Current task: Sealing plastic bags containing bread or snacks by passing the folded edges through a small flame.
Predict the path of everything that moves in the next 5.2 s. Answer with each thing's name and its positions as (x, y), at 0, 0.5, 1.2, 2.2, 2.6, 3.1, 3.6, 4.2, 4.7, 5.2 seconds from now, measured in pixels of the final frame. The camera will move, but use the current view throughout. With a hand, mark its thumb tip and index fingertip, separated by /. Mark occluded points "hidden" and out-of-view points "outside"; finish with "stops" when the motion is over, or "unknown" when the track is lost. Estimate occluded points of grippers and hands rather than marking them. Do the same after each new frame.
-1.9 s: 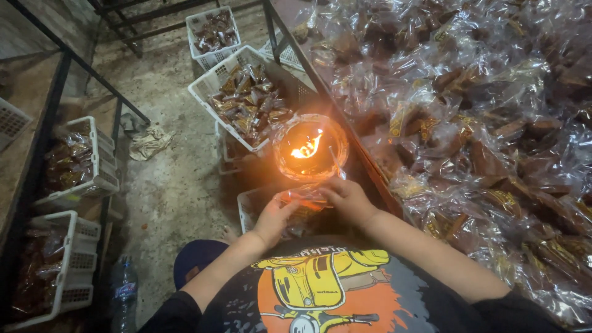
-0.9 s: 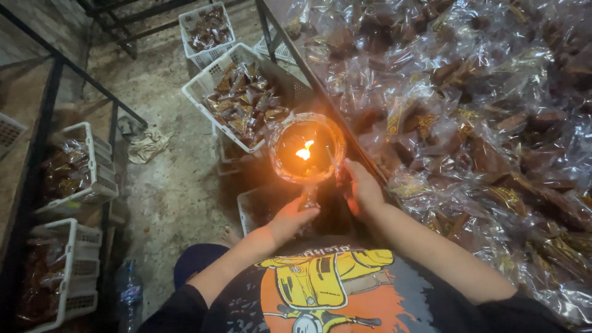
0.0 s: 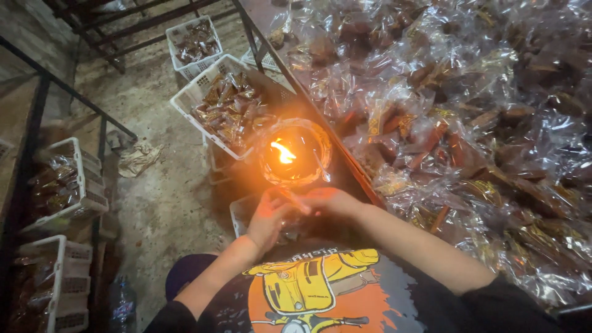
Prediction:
clear bag of brown snack: hidden (393, 121) (397, 121) (295, 206) (297, 210) (300, 208) (292, 192) (299, 218) hidden hidden
clear bag of brown snack: hidden hidden hidden hidden hidden hidden hidden hidden (414, 127) (293, 214)
left hand: (296, 207)/(284, 190) (291, 212)/(282, 207) (290, 216)/(287, 210) (297, 214)/(287, 191) (290, 206)/(286, 205) (313, 217)/(306, 196) (292, 187)/(304, 192) (296, 211)/(293, 206) (289, 214)/(285, 209) (285, 206)/(287, 201)
right hand: (296, 200)/(301, 204) (391, 148)/(388, 133) (380, 159)/(380, 139) (293, 225)/(295, 201) (308, 186)/(311, 174) (308, 187)/(309, 193) (323, 166)/(322, 167) (288, 210)/(299, 221) (406, 140)/(426, 113) (288, 219)/(288, 211)

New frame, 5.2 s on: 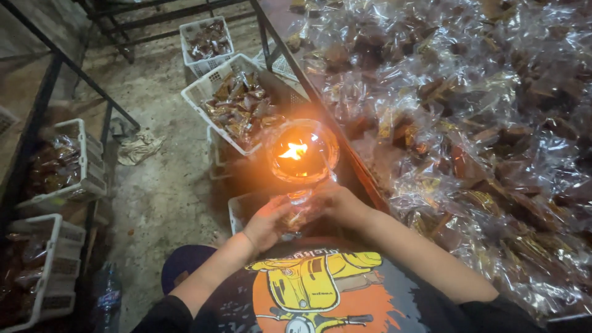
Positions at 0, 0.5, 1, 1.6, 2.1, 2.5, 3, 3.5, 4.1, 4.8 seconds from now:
clear bag of brown snack: (301, 209) (306, 205) (303, 219) (301, 202) (302, 196) (308, 200) (300, 214) hidden hidden hidden
clear bag of brown snack: hidden hidden hidden hidden hidden hidden hidden (407, 134) (297, 201) (298, 208)
left hand: (292, 201)/(294, 197) (301, 208)/(297, 200) (302, 210)/(300, 210) (309, 215)/(304, 210) (304, 193)/(308, 202) (314, 194)/(315, 200) (300, 206)/(301, 202) (291, 211)/(284, 207) (291, 197)/(288, 189) (292, 203)/(287, 195)
right hand: (297, 213)/(297, 205) (306, 189)/(309, 178) (305, 204)/(305, 200) (318, 178)/(318, 180) (335, 170)/(328, 173) (306, 180)/(306, 189) (300, 199)/(306, 205) (399, 136)/(411, 127) (296, 195)/(303, 185) (303, 197)/(308, 201)

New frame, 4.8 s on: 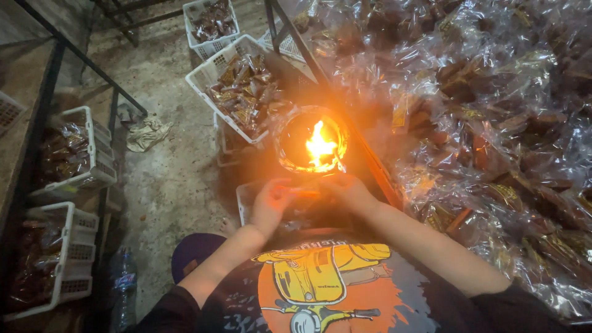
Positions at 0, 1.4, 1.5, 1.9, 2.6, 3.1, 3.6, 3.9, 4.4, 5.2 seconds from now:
clear bag of brown snack: (304, 198) (313, 192) (305, 192) (309, 208) (310, 198) (308, 181) (304, 184) (301, 208) hidden hidden
left hand: (298, 193)/(293, 185) (316, 190)/(323, 181) (312, 197)/(309, 185) (322, 214)/(319, 200) (322, 210)/(315, 208) (307, 173)/(313, 185) (303, 190)/(290, 173) (299, 197)/(300, 190) (291, 204)/(286, 200) (300, 199)/(307, 190)
right hand: (310, 188)/(315, 191) (333, 175)/(336, 176) (326, 175)/(323, 171) (313, 189)/(311, 187) (308, 196)/(308, 197) (331, 166)/(333, 163) (319, 177)/(320, 179) (302, 192)/(305, 201) (387, 138)/(387, 131) (338, 164)/(342, 159)

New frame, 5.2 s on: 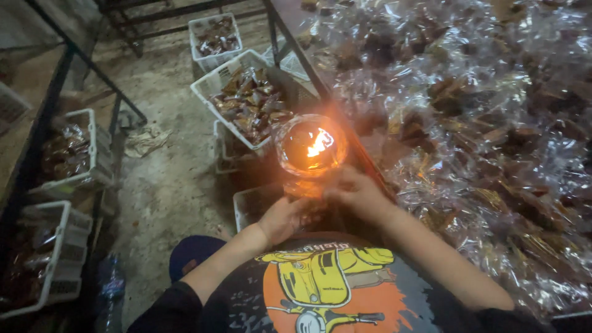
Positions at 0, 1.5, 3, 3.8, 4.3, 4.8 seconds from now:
clear bag of brown snack: hidden hidden hidden (441, 151) (470, 139) (301, 195)
left hand: (305, 196)/(311, 188) (322, 198)/(321, 201) (304, 206)/(295, 200) (303, 207)/(298, 203) (300, 202)/(299, 197) (298, 195)/(293, 181)
right hand: (343, 162)/(347, 157) (349, 161)/(344, 162) (394, 175)/(403, 152) (436, 163)/(445, 147) (484, 127)/(490, 125) (328, 179)/(330, 175)

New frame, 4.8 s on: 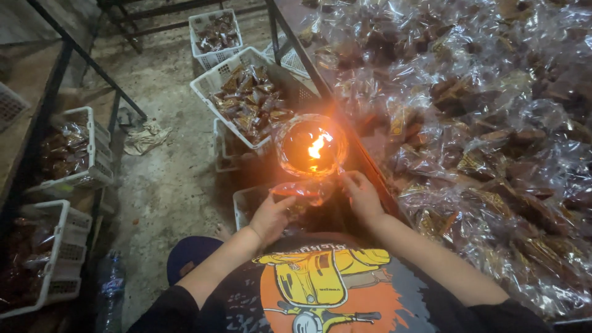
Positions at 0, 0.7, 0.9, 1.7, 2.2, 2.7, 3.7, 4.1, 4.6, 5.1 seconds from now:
clear bag of brown snack: (302, 196) (303, 210) (312, 208) (309, 207) (317, 204) (317, 193) (312, 202) (301, 205) hidden hidden
clear bag of brown snack: hidden hidden hidden hidden hidden hidden hidden hidden (403, 160) (382, 151)
left hand: (299, 196)/(294, 182) (303, 199)/(301, 194) (302, 203)/(298, 205) (325, 224)/(315, 205) (326, 226)/(317, 205) (324, 205)/(317, 199) (312, 218)/(313, 189) (305, 223)/(303, 184) (306, 216)/(300, 196) (312, 208)/(302, 183)
right hand: (329, 181)/(332, 177) (315, 198)/(309, 193) (320, 185)/(330, 174) (334, 200)/(333, 191) (332, 178)/(328, 183) (351, 165)/(347, 164) (313, 206)/(316, 211) (368, 152)/(374, 143) (406, 171)/(409, 152) (381, 155)/(378, 154)

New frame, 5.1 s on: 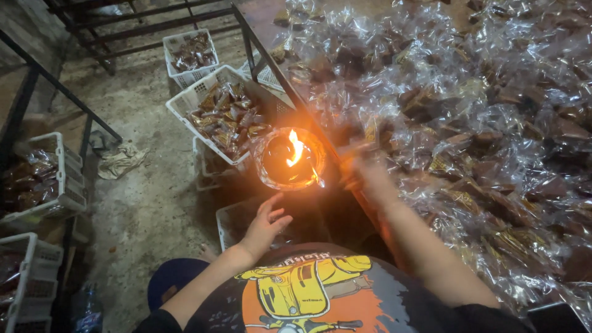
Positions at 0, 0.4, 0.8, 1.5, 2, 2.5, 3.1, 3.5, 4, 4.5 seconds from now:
clear bag of brown snack: (354, 159) (291, 219) (290, 205) (290, 217) (294, 208) (297, 221) (296, 219) (301, 210) (288, 199) (293, 202)
left hand: (292, 220)/(281, 195) (295, 222)/(292, 203) (287, 213)/(280, 200) (288, 212)/(286, 213) (291, 221)/(281, 200) (291, 213)/(288, 213) (307, 239)/(300, 218) (311, 226)/(305, 216) (292, 195)/(301, 202) (292, 207)/(280, 191)
right hand: (353, 163)/(351, 162) (295, 236)/(295, 223) (309, 193)/(314, 190) (299, 214)/(297, 197) (304, 201)/(311, 202) (302, 204)/(311, 181) (299, 203)/(301, 210) (308, 186)/(307, 189) (321, 177)/(317, 181) (292, 201)/(294, 210)

